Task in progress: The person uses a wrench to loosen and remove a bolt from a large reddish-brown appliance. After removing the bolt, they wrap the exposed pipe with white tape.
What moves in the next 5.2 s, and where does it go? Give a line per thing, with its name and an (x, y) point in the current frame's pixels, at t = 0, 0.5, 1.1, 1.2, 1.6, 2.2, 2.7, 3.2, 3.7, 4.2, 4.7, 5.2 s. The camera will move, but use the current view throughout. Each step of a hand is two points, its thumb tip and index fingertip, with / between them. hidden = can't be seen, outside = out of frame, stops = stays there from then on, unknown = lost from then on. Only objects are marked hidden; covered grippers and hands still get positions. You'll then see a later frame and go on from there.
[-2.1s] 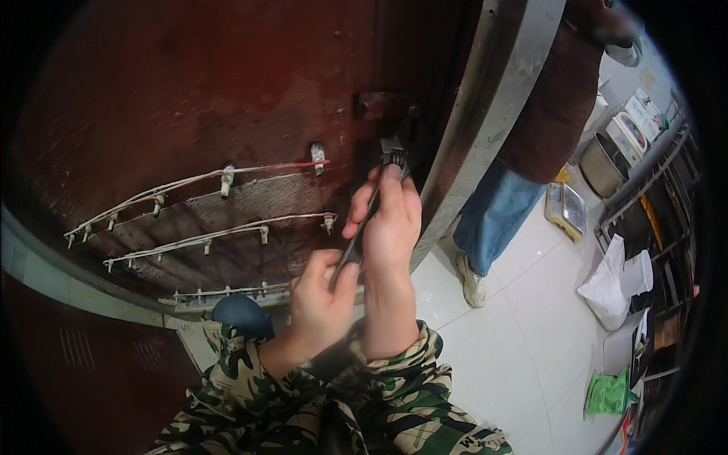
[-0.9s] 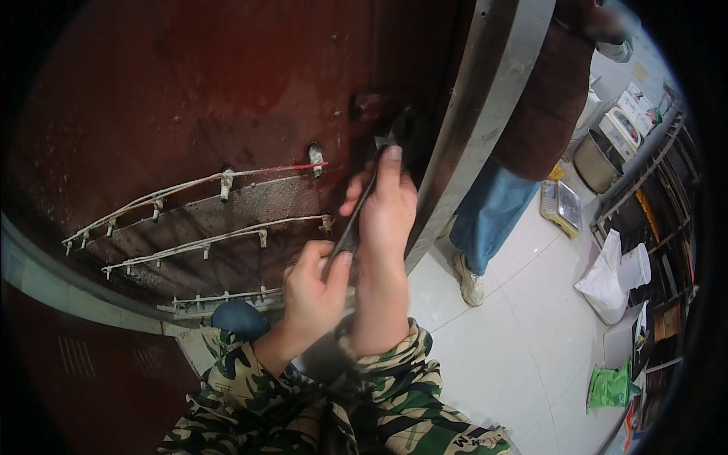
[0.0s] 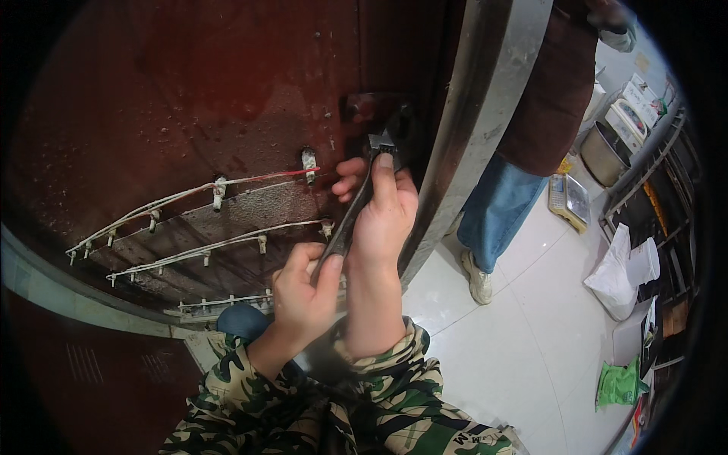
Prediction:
adjustable wrench: (357, 205) (363, 205) (358, 206) (357, 199) (368, 209) (366, 202) (363, 202) (314, 143) (300, 204) (290, 253) (363, 212) (363, 204)
left hand: (335, 257)/(329, 252) (345, 260)/(342, 257) (330, 261)/(324, 255) (330, 255)/(325, 250) (352, 265)/(348, 259) (355, 251)/(348, 245) (355, 249)/(352, 246) (270, 158)/(245, 146) (551, 19)/outside (213, 270)/(179, 300) (347, 264)/(340, 257) (350, 256)/(343, 252)
right hand: (390, 153)/(364, 168) (398, 158)/(370, 169) (388, 158)/(368, 165) (387, 151)/(365, 156) (397, 165)/(361, 181) (391, 161)/(359, 191) (388, 155)/(362, 186) (352, 183)/(335, 220) (311, 270)/(314, 294) (355, 220)/(306, 213) (390, 166)/(360, 184) (390, 154)/(362, 176)

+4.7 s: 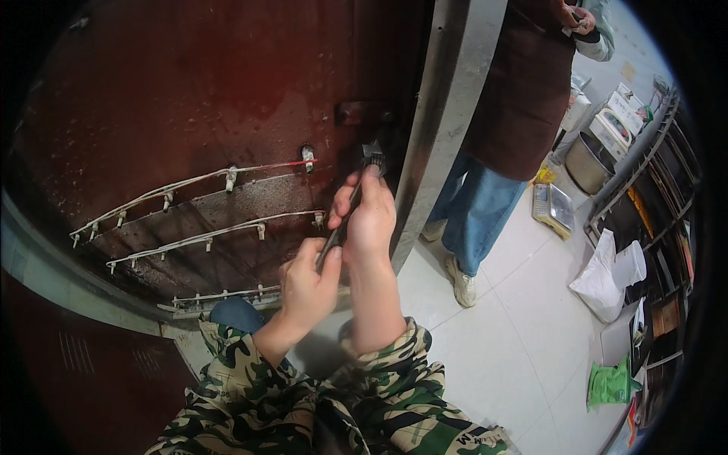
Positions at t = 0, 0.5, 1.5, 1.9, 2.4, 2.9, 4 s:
adjustable wrench: (350, 205) (351, 197) (346, 192) (346, 193) (345, 189) (344, 188) (334, 187)
left hand: (336, 251)/(330, 246) (339, 244)/(333, 242) (326, 238)/(320, 235) (323, 242)/(318, 238) (326, 234)/(319, 230) (324, 231)/(318, 231) (311, 223)/(302, 217)
right hand: (374, 165)/(349, 180) (374, 154)/(351, 174) (376, 148)/(353, 152) (372, 150)/(355, 146) (373, 144)/(353, 151) (375, 139)/(358, 143) (357, 156)/(350, 160)

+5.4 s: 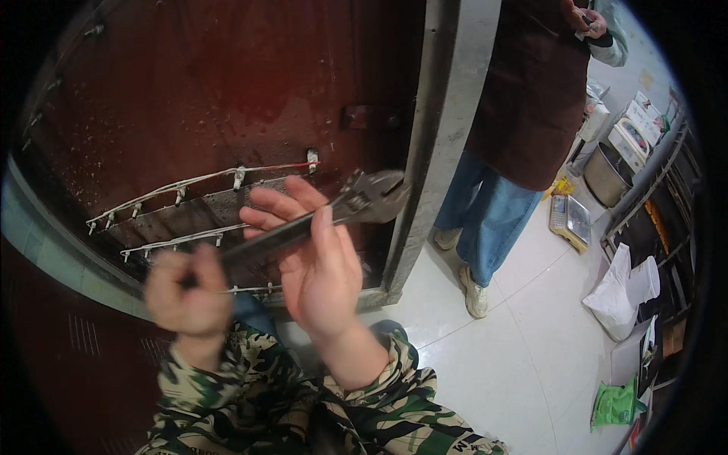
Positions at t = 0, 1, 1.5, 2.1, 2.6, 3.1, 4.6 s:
adjustable wrench: (298, 230) (359, 198) (355, 195) (330, 183) (295, 180) (347, 210) (341, 197)
left hand: (203, 243)/(196, 263) (335, 248)/(325, 250) (328, 243)/(321, 243) (299, 223)/(280, 225) (264, 147)/(227, 164) (319, 256)/(313, 255) (303, 240)/(303, 231)
right hand: (329, 209)/(297, 192) (390, 153)/(362, 170) (384, 156)/(362, 159) (368, 191)/(358, 189) (345, 211)/(310, 213) (373, 167)/(349, 179) (383, 144)/(355, 161)

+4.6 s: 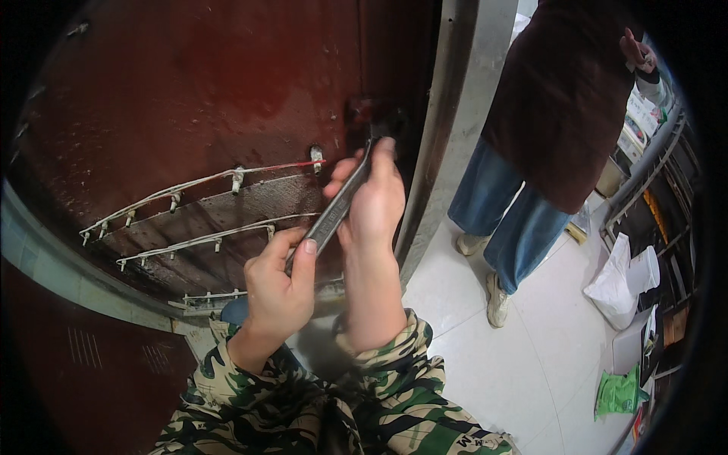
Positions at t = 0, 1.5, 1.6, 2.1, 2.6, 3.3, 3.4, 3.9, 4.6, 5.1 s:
adjustable wrench: (346, 196) (348, 194) (345, 195) (348, 193) (345, 192) (345, 195) (343, 194) (307, 138) (346, 208) (349, 204)
left hand: (308, 243)/(307, 233) (312, 242)/(309, 231) (312, 240)/(308, 228) (313, 242)/(309, 231) (309, 240)/(305, 227) (305, 241)/(306, 234) (303, 239)/(302, 227) (277, 141)/(263, 135) (311, 260)/(307, 241) (318, 249)/(317, 236)
right hand: (389, 139)/(359, 157) (393, 133)/(363, 142) (390, 134)/(363, 146) (390, 132)/(361, 148) (392, 131)/(363, 148) (393, 129)/(365, 145) (389, 129)/(366, 147) (399, 145)/(363, 151) (375, 163)/(358, 172) (383, 150)/(357, 164)

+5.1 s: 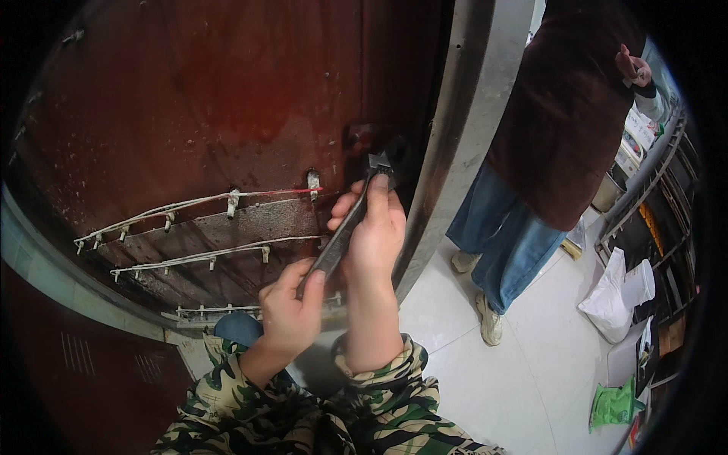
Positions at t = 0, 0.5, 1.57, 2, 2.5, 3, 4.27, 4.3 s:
adjustable wrench: (347, 227) (350, 224) (348, 226) (347, 225) (345, 221) (339, 222) (376, 86) (382, 85)
left hand: (315, 272)/(313, 258) (312, 275)/(309, 261) (307, 274)/(306, 259) (312, 270)/(311, 254) (312, 267)/(305, 253) (304, 261)/(300, 247) (372, 16)/outside (373, 15)/outside
right hand: (383, 174)/(356, 187) (388, 171)/(360, 173) (387, 164)/(363, 175) (394, 156)/(362, 171) (394, 156)/(368, 167) (387, 159)/(366, 170) (337, 252)/(335, 283) (333, 256)/(334, 288)

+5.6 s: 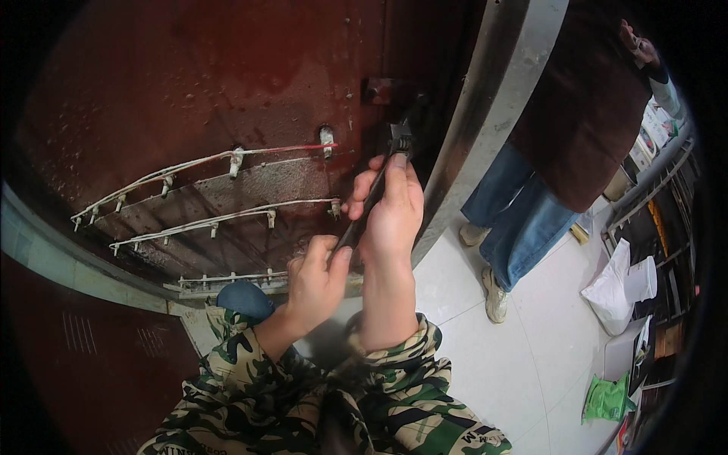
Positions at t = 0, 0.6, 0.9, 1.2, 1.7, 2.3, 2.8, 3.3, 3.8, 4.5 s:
adjustable wrench: (372, 196) (367, 183) (363, 182) (367, 182) (365, 186) (362, 184) (366, 182) (365, 176) (317, 106) outside
left hand: (345, 252)/(337, 244) (334, 234)/(329, 235) (327, 230)/(321, 230) (329, 233)/(325, 233) (329, 237)/(324, 238) (326, 229)/(320, 233) (330, 231)/(325, 235) (327, 228)/(321, 229) (291, 99)/(225, 109) outside
right hand: (402, 154)/(373, 164) (403, 134)/(382, 142) (399, 128)/(381, 139) (399, 136)/(386, 129) (400, 140)/(383, 138) (404, 131)/(386, 130) (409, 124)/(383, 132) (403, 125)/(383, 134) (397, 102)/(362, 130) (415, 46)/(341, 29)

